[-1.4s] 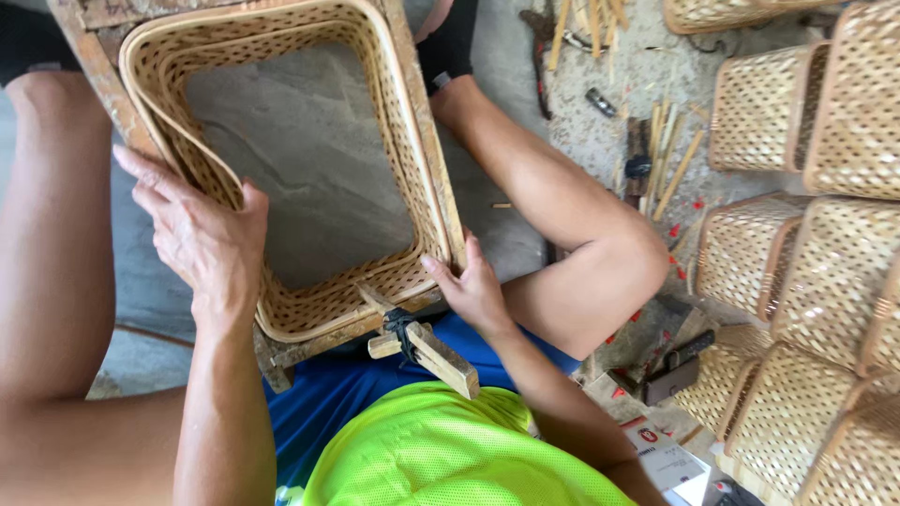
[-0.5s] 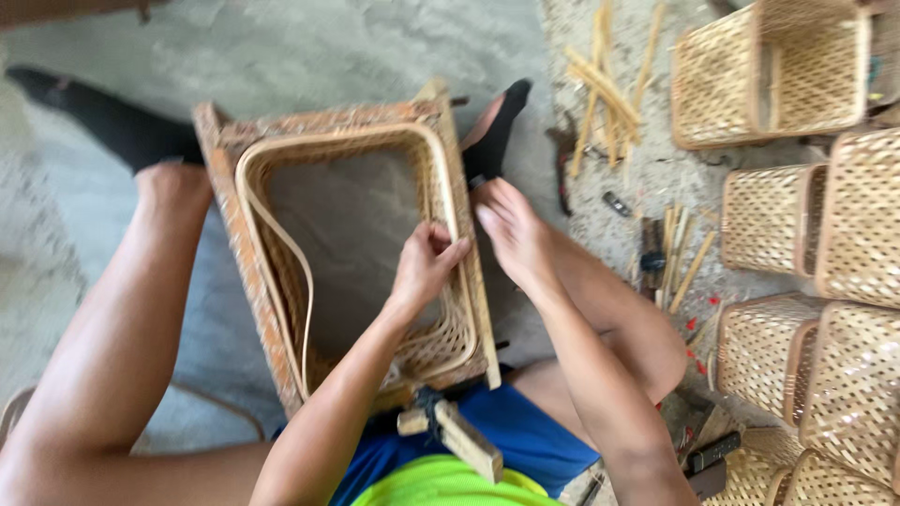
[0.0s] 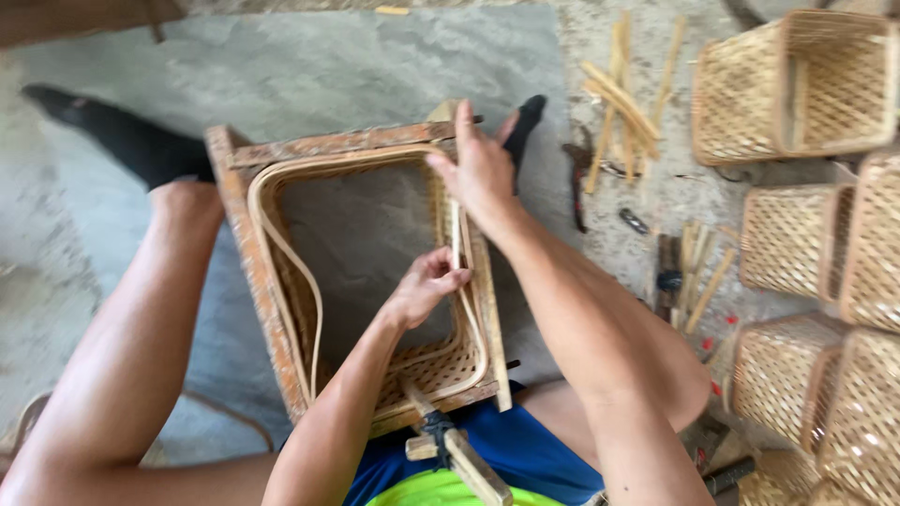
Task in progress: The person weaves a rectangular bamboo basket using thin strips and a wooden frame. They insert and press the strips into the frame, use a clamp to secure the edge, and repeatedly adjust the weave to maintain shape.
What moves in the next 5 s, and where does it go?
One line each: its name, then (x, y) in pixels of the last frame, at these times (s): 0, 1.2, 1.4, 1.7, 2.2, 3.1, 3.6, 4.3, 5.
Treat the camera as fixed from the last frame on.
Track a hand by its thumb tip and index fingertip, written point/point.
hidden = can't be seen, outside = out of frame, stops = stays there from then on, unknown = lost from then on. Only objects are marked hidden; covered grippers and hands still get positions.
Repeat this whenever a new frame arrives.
thin bamboo rim strip bent into a loop: (456, 260) (459, 256) (455, 265) (453, 253) (453, 255) (446, 274) (426, 271) (403, 268) (452, 278)
left hand: (472, 273)/(463, 273) (321, 289)/(221, 258) (329, 291)/(274, 260) (452, 238)/(455, 254) (448, 247)/(459, 273) (299, 296)/(223, 263) unknown
right hand: (428, 157)/(471, 91) (437, 261)/(487, 208) (463, 205)/(499, 164) (420, 156)/(469, 84) (426, 161)/(468, 87) (482, 263)/(498, 223) (685, 364)/(690, 357) (572, 326)/(586, 318) (449, 253)/(439, 232)

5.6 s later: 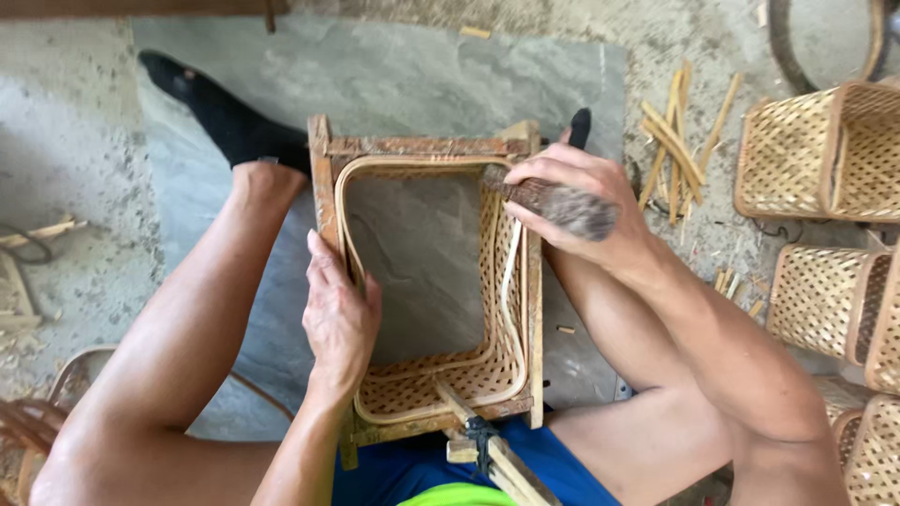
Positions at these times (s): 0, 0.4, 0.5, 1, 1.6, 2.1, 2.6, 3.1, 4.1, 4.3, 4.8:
thin bamboo rim strip bent into a loop: (506, 281) (505, 276) (501, 299) (511, 277) (505, 266) (508, 272) (509, 274) (511, 271) (508, 252) (511, 249) (515, 246)
wooden clamp with black rubber binding: (489, 447) (489, 447) (489, 447) (489, 447) (489, 447) (514, 460) (639, 259) (666, 293) stops
dark tapered wooden tamping stick: (551, 202) (432, 220) (426, 237) (603, 476) (628, 245) (615, 253) stops
left hand: (369, 278)/(303, 237) (366, 272)/(302, 230) (367, 275)/(303, 230) (356, 283)/(295, 245) (370, 275)/(299, 235) (363, 277)/(300, 233) (364, 279)/(300, 245) (365, 282)/(301, 242) (544, 280)/(499, 234) (538, 278)/(496, 233) (541, 273)/(499, 229)
right hand: (502, 224)/(502, 204) (386, 238)/(375, 217) (396, 243)/(383, 224) (577, 460)/(539, 455) (622, 273)/(638, 256) (609, 310)/(626, 274) (607, 298)/(615, 274) (440, 421)/(439, 403) (439, 420)/(439, 404) (442, 415)/(442, 398) (439, 413)/(441, 396)

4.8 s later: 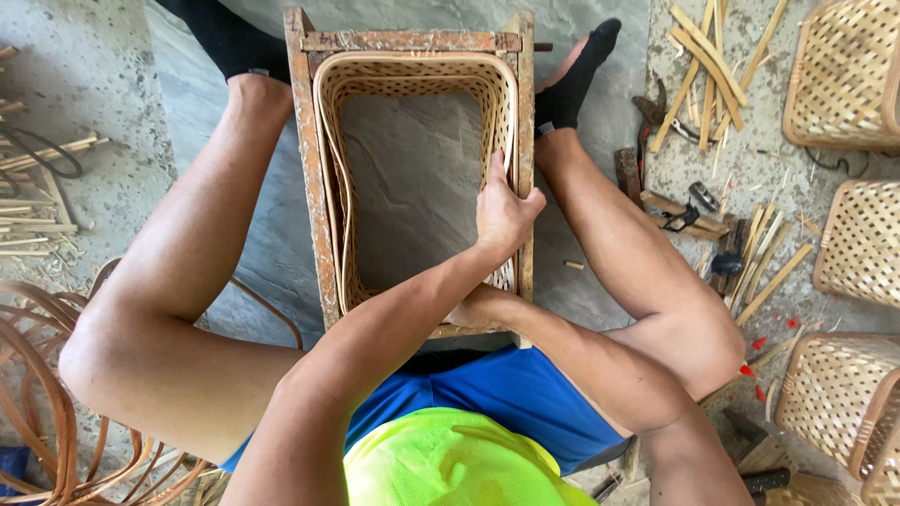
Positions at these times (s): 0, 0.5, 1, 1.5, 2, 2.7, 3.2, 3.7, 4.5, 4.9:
thin bamboo rim strip bent into a loop: (509, 162) (501, 188) (504, 204) (508, 174) (504, 168) (495, 199) (505, 192) (509, 191) (507, 193) (504, 198)
left hand: (537, 190)/(495, 146) (345, 210)/(283, 161) (346, 207)/(293, 160) (495, 206)/(450, 152) (531, 202)/(489, 148) (345, 216)/(291, 170) (543, 210)/(497, 162) (545, 216)/(500, 167) (544, 211)/(501, 158) (399, 179)/(342, 130)
right hand: (428, 330)/(433, 316) (416, 331)/(421, 323) (435, 332)/(413, 287) (429, 328)/(432, 317) (427, 328)/(427, 320) (422, 326)/(425, 315) (494, 131)/(537, 74) (502, 140)/(539, 90) (501, 134)/(538, 87) (516, 136)/(554, 102)

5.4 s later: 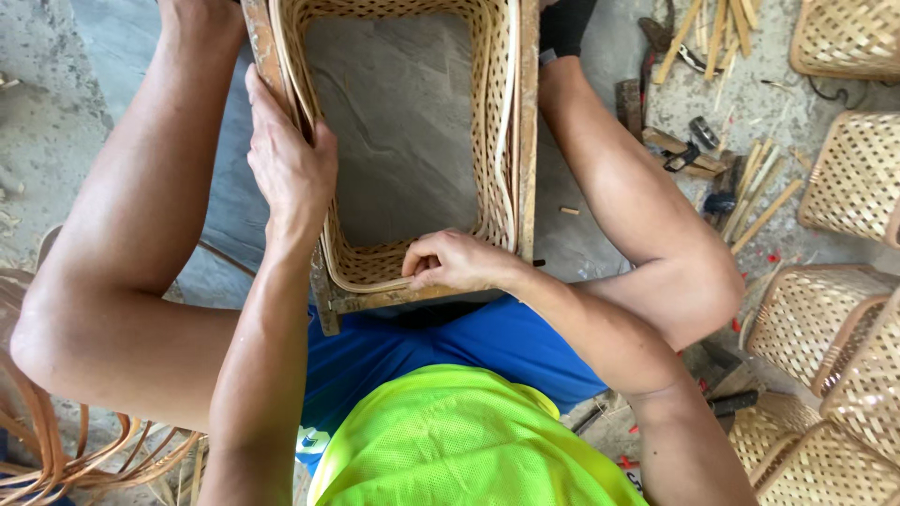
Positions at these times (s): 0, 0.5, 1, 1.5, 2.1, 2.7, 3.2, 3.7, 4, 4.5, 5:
left hand: (315, 124)/(241, 67) (311, 129)/(240, 72) (311, 128)/(245, 73) (388, 218)/(390, 208) (421, 276)/(411, 276) (416, 276)/(407, 268) (402, 291)/(423, 264) (397, 289)/(419, 267) (402, 283)/(414, 262) (470, 216)/(455, 168) (537, 226)/(490, 167)
right hand: (416, 286)/(412, 274) (413, 280)/(409, 273) (430, 281)/(415, 262) (510, 164)/(524, 142) (487, 167)/(538, 120) (502, 158)/(519, 112) (504, 160)/(517, 116) (500, 160)/(515, 119) (493, 163)/(513, 119) (491, 157)/(535, 102) (657, 143)/(639, 119)

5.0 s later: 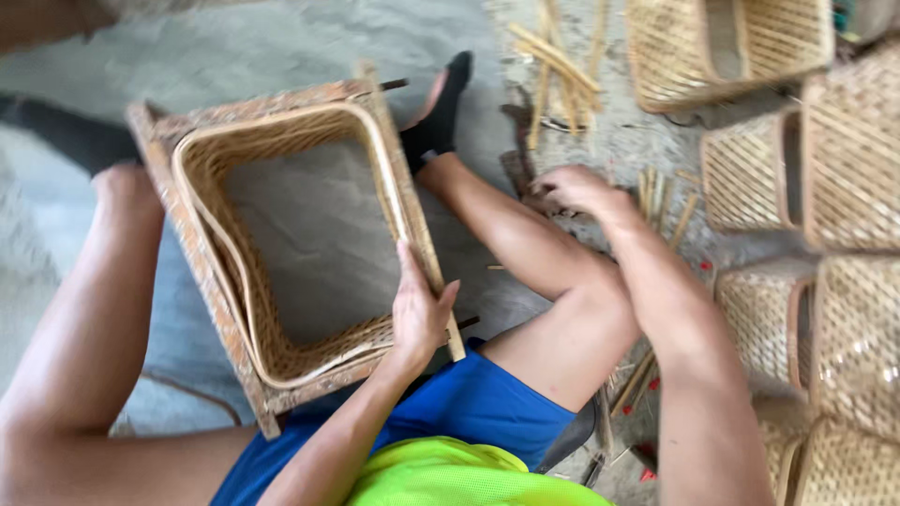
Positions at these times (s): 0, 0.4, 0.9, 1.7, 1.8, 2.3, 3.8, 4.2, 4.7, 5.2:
thin bamboo rim strip bent into a loop: (397, 218) (407, 217) (402, 214) (401, 219) (405, 218) (409, 202) (411, 215) (403, 207) (402, 205) (402, 215)
wooden clamp with black rubber binding: (562, 201) (527, 152) (478, 151) (521, 191) (528, 188) (456, 204) (440, 217) (440, 217) (440, 217) (420, 223)
left hand: (453, 284)/(397, 243) (448, 270)/(406, 231) (452, 269)/(407, 229) (434, 275)/(393, 227) (445, 281)/(398, 237) (457, 281)/(416, 238) (241, 263)/(163, 230) (247, 261)/(162, 225) (182, 267)/(177, 248) (357, 365)/(358, 346)
right hand: (539, 193)/(520, 178) (580, 118)/(587, 109) (475, 198)/(463, 155) (535, 238)/(589, 176) (555, 216)/(605, 166) (463, 201)/(488, 166) (371, 335)/(340, 300) (371, 319)/(349, 299) (375, 352)/(365, 339) (415, 244)/(401, 206)

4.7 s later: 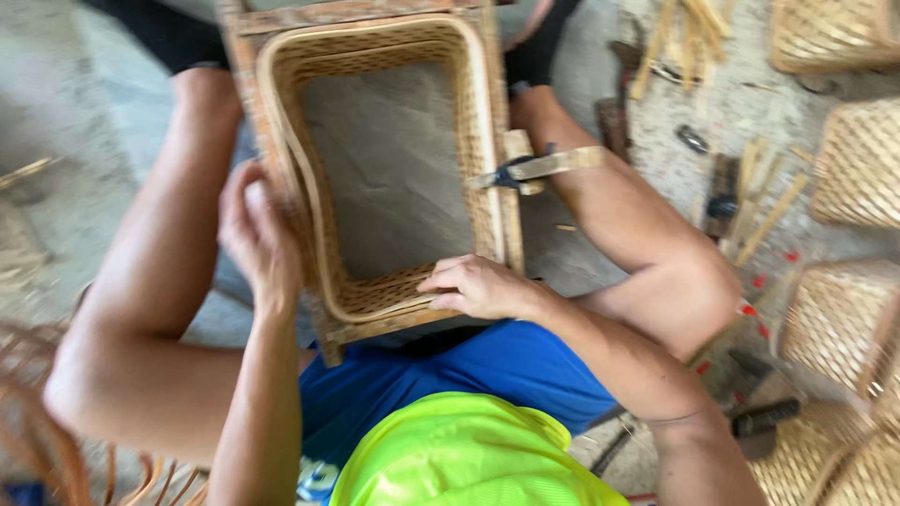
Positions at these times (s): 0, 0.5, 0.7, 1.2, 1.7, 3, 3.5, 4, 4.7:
thin bamboo rim strip bent into a loop: (488, 148) (485, 159) (481, 167) (480, 150) (480, 154) (484, 152) (483, 145) (480, 166) (472, 167)
wooden clamp with black rubber binding: (534, 167) (531, 170) (671, 141) (650, 146) (641, 149) stops
left hand: (259, 189)/(253, 167) (418, 311)/(420, 292) (418, 330)/(415, 295) (448, 228)/(439, 218) (492, 156)/(488, 166) (311, 192)/(247, 153) (312, 184)/(245, 146) (329, 246)/(325, 230) (324, 179)/(291, 141)
right hand: (439, 301)/(429, 287) (532, 195)/(517, 148) (666, 171)/(641, 157) (568, 71)/(594, 30) (439, 32)/outside (471, 164)/(511, 96) (472, 161)/(512, 94) (457, 245)/(455, 231) (463, 95)/(464, 92)

